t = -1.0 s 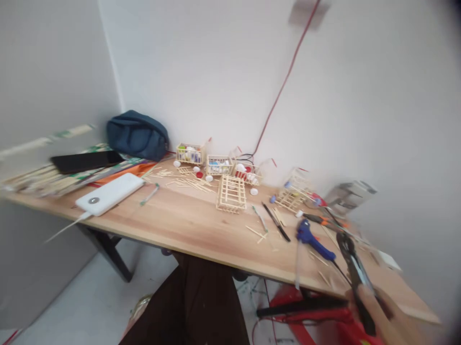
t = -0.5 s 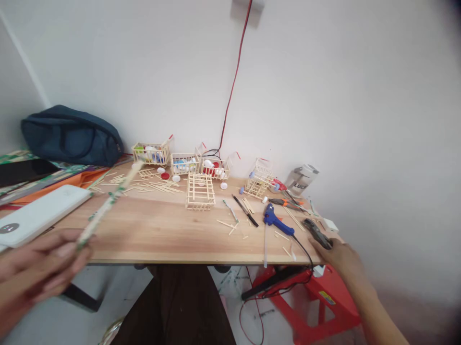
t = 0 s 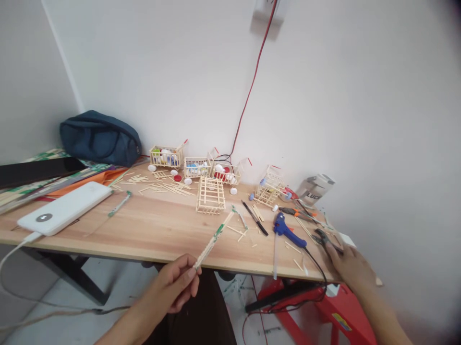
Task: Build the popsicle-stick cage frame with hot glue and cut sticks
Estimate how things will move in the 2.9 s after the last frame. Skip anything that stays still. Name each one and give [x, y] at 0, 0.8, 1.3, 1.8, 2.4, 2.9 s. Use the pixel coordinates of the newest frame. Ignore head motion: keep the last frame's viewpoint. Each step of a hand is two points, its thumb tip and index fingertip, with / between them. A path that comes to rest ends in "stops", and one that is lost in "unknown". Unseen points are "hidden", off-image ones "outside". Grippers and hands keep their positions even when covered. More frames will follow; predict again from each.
black cutting pliers: [328, 245] [336, 257] stops
pair of wooden chopsticks: [212, 241] [234, 269] [236, 271] [185, 234] [166, 249] [165, 254]
clear chopstick wrapper with green print: [216, 237] [237, 265] [233, 309] [274, 307] [320, 306] [241, 209]
left hand: [199, 269]/[198, 278] [225, 288]/[222, 302] [215, 254]/[217, 254] [173, 203]/[175, 208] [154, 215]/[156, 221] [152, 220]/[155, 225]
right hand: [331, 245]/[333, 243] [248, 244]/[232, 256] [234, 260]/[226, 287] [226, 307]/outside [305, 270]/[300, 279] [241, 217]/[242, 219]

